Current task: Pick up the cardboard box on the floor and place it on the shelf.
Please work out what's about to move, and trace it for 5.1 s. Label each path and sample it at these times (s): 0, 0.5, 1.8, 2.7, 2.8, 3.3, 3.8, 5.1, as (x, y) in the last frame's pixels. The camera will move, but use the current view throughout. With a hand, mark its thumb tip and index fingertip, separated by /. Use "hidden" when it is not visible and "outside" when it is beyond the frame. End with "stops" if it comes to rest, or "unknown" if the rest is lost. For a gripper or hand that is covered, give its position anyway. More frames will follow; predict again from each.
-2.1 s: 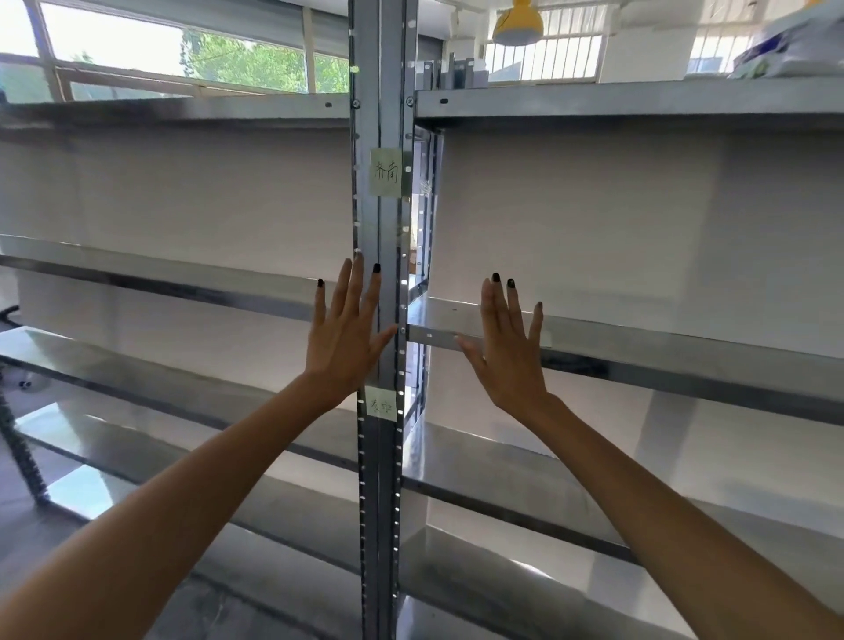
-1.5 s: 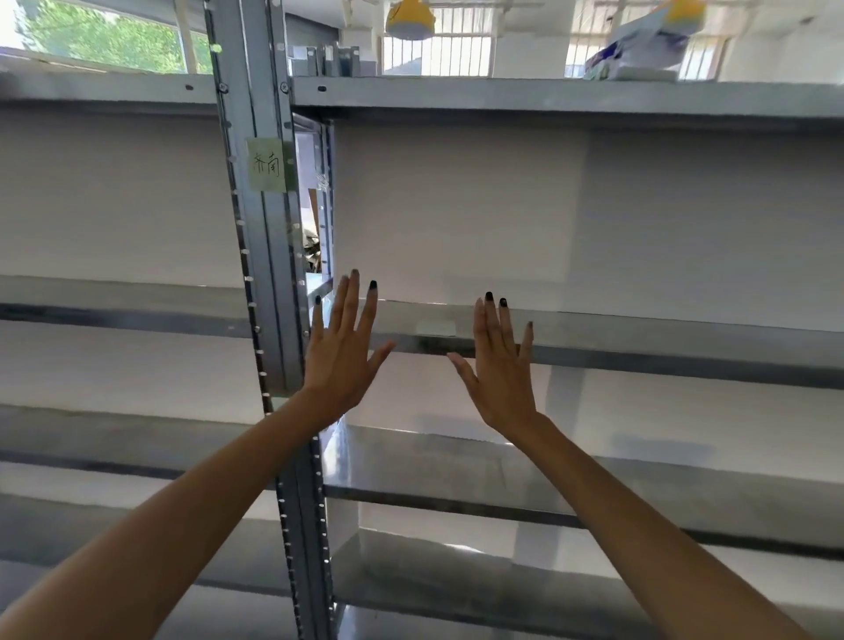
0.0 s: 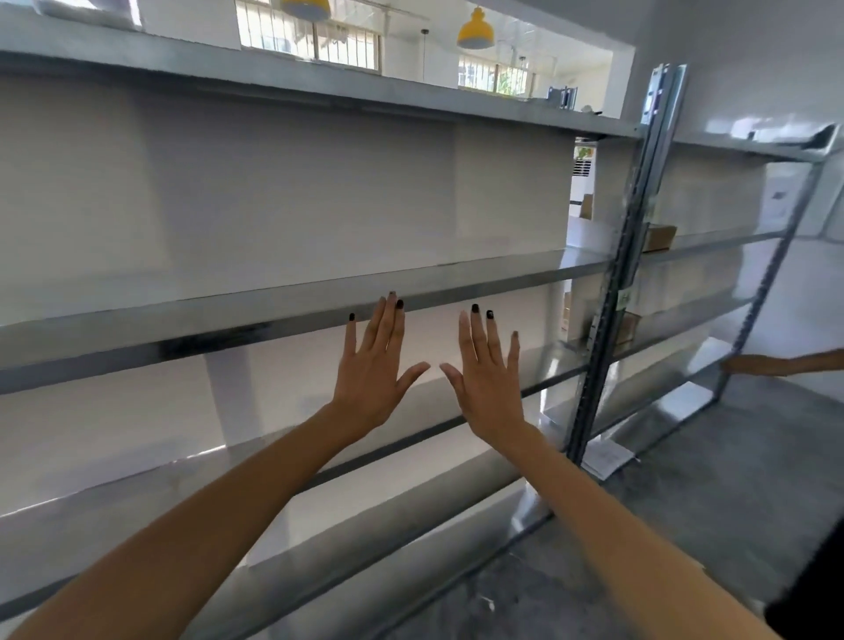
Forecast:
left hand: (429, 361)/(399, 302) (561, 358)/(541, 305) (717, 412)/(705, 362) (765, 434)/(746, 390) (762, 428)/(745, 385) (742, 411)/(732, 371) (741, 402)/(728, 367) (751, 389)/(744, 366)
right hand: (439, 362)/(465, 316) (579, 372)/(610, 335) (781, 446)/(836, 422) (820, 457)/outside (818, 452)/outside (792, 429)/(833, 413) (783, 430)/(815, 415) (793, 426)/(813, 414)

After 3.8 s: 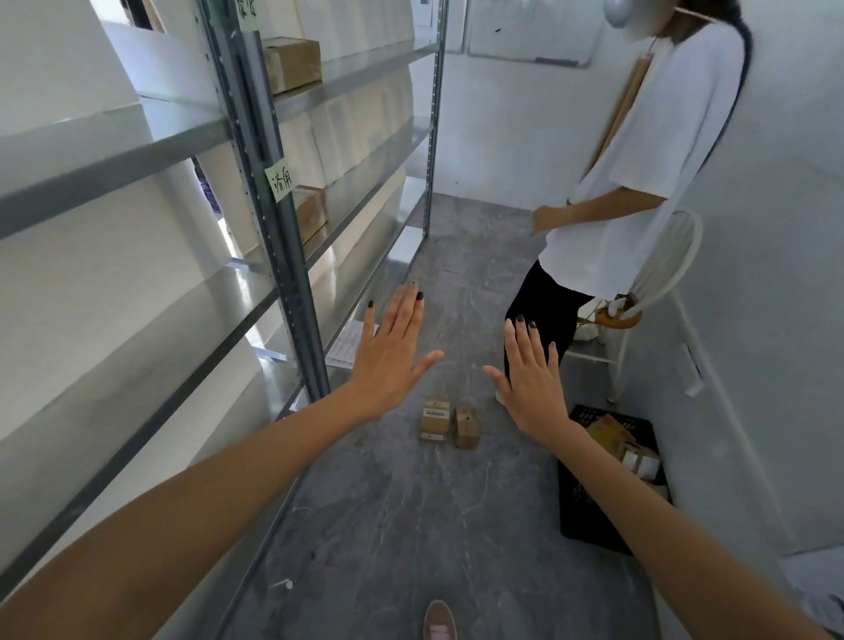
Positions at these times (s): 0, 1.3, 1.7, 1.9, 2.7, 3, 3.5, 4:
taped cardboard box with shipping label and green note: (435, 421) (435, 421) (435, 421) (435, 421) (435, 421) (435, 421) (435, 419) (440, 366)
left hand: (440, 349)/(415, 293) (447, 276)/(435, 246) (444, 283)/(432, 264) (438, 286)/(424, 275) (405, 351)/(396, 352) (416, 392)/(415, 392) (431, 412)/(428, 412) (421, 357)/(426, 359)
right hand: (489, 364)/(511, 324) (488, 303)/(499, 280) (486, 303)/(497, 286) (485, 310)/(495, 299) (460, 365)/(459, 368) (451, 401)/(448, 405) (443, 410)/(444, 414) (456, 359)/(453, 355)

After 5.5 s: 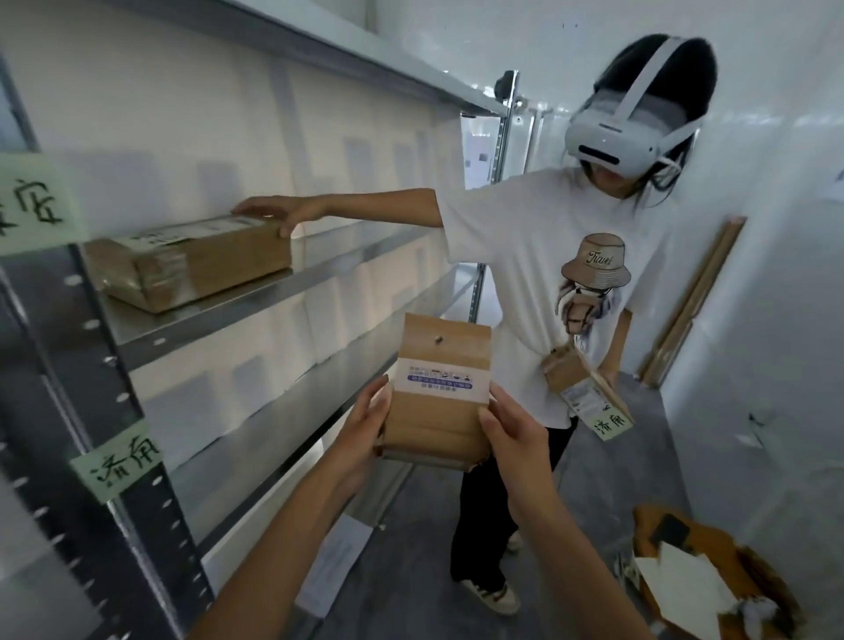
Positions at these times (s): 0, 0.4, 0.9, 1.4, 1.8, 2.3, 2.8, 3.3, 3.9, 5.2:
taped cardboard box with shipping label and green note: (440, 391) (409, 383) (343, 391) (56, 602) hidden hidden hidden hidden hidden hidden
left hand: (388, 388)/(396, 376) (352, 391)/(375, 384) (287, 418)/(304, 394) outside unknown
right hand: (481, 410)/(477, 378) (452, 405)/(459, 366) (399, 410)/(396, 365) (179, 594)/(161, 508) unknown

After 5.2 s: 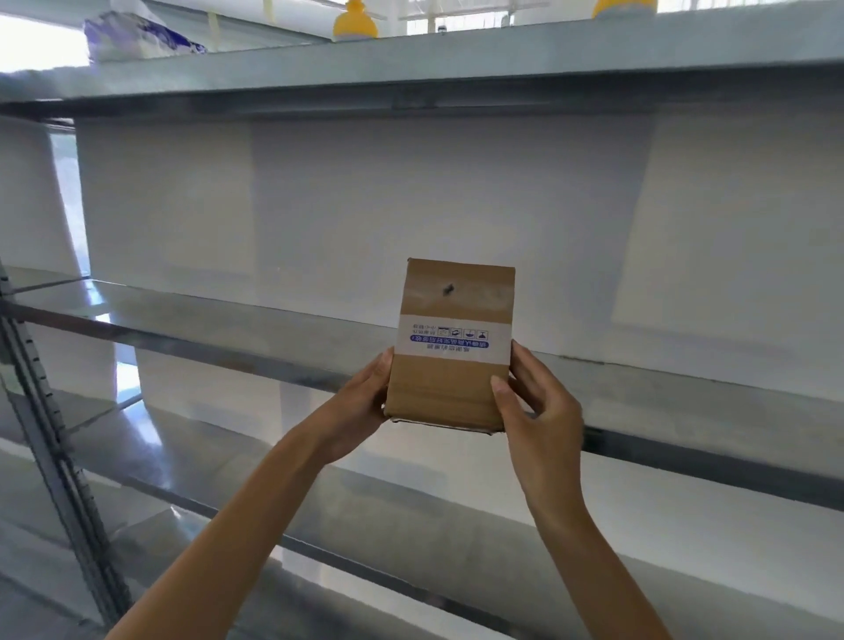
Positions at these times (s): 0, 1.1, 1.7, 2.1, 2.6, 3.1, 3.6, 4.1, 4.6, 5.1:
taped cardboard box with shipping label and green note: (451, 344) (398, 299) (428, 303) (417, 291) (434, 302) (428, 310) (443, 312) (420, 320) (443, 313) (451, 314)
left hand: (391, 349)/(423, 342) (376, 316)/(412, 322) (375, 300)/(416, 305) (381, 307)/(388, 305) (372, 304)/(380, 279) (376, 323)/(375, 282) (401, 339)/(377, 264) (361, 315)/(362, 299) (382, 330)/(379, 314) (388, 352)/(381, 338)
right hand: (494, 374)/(513, 335) (389, 349)/(444, 284) (370, 379)/(403, 303) (377, 358)/(431, 289) (433, 377)/(485, 311) (433, 369)/(478, 315) (466, 372)/(491, 348) (484, 350)/(525, 330) (467, 360)/(512, 337) (449, 352)/(498, 324)

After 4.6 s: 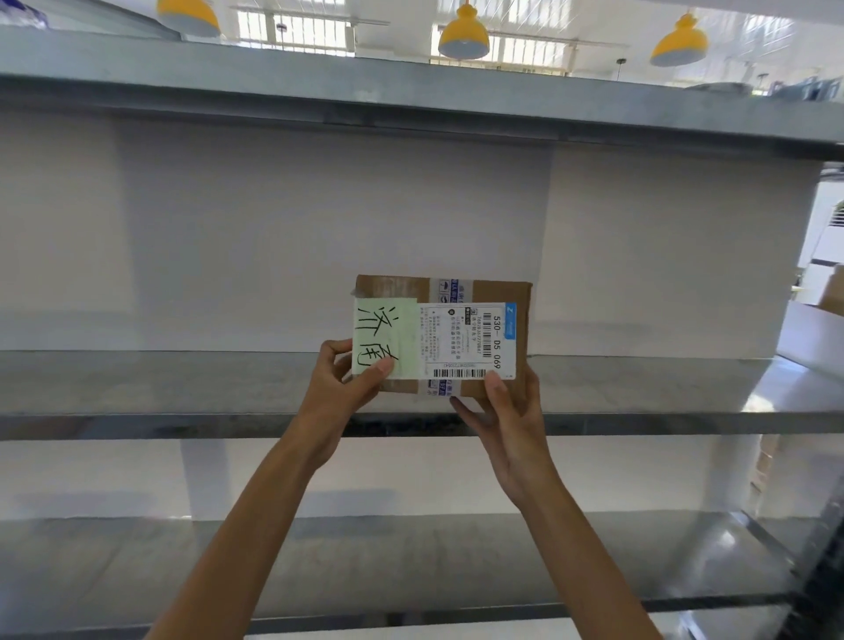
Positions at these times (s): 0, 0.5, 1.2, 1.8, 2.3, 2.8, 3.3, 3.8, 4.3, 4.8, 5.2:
taped cardboard box with shipping label and green note: (442, 337) (452, 336) (446, 345) (433, 332) (353, 324) (219, 338) (64, 363) outside outside outside outside
left hand: (386, 363)/(365, 345) (402, 385)/(372, 370) (367, 337)/(389, 349) (368, 340)/(376, 338) (277, 335)/(287, 334) (125, 348)/(150, 352) outside outside outside outside outside
right hand: (483, 379)/(499, 350) (461, 374)/(489, 340) (490, 335)/(476, 319) (480, 318)/(458, 307) (389, 317)/(392, 288) (258, 328)/(269, 301) (103, 363)/(135, 322) (36, 329)/(67, 299) outside/(16, 263) outside outside

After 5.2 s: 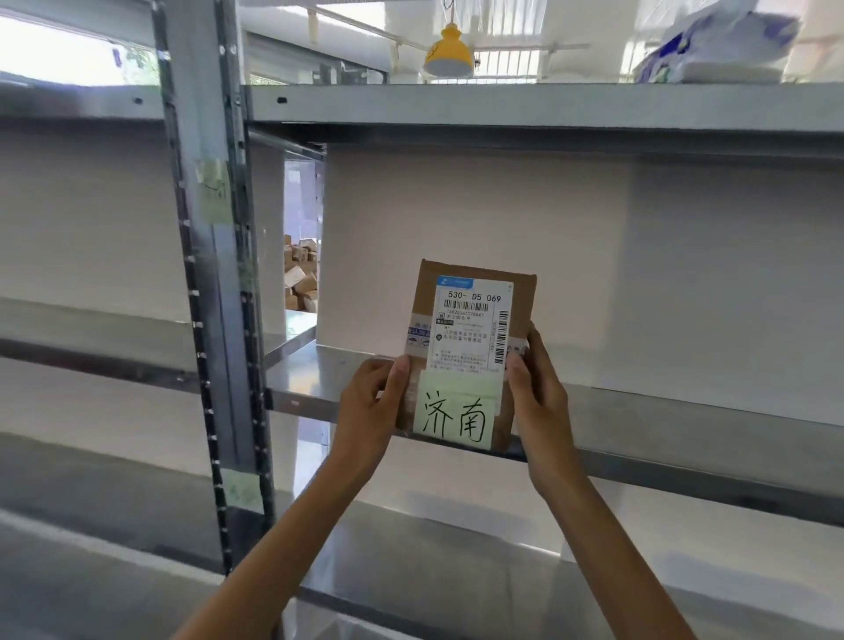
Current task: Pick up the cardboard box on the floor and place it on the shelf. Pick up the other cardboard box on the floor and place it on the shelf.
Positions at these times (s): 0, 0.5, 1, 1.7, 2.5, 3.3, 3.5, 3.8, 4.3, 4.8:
taped cardboard box with shipping label and green note: (467, 355) (427, 420) (390, 438) (354, 366) (340, 346) (341, 348) (341, 348) (341, 348) (341, 348) hidden
left hand: (399, 358)/(413, 371) (352, 430)/(374, 438) (302, 436)/(327, 460) (281, 355)/(305, 358) (308, 342)/(315, 342) (308, 339)/(291, 303) (310, 359)/(295, 321) (312, 408)/(300, 368) (468, 494)/(450, 430) outside
right hand: (509, 354)/(520, 318) (464, 426)/(481, 376) (423, 460)/(443, 401) (396, 338)/(391, 350) (343, 330)/(360, 323) (380, 341)/(407, 328) (391, 365)/(405, 348) (401, 416)/(405, 396) (566, 512)/(560, 469) outside

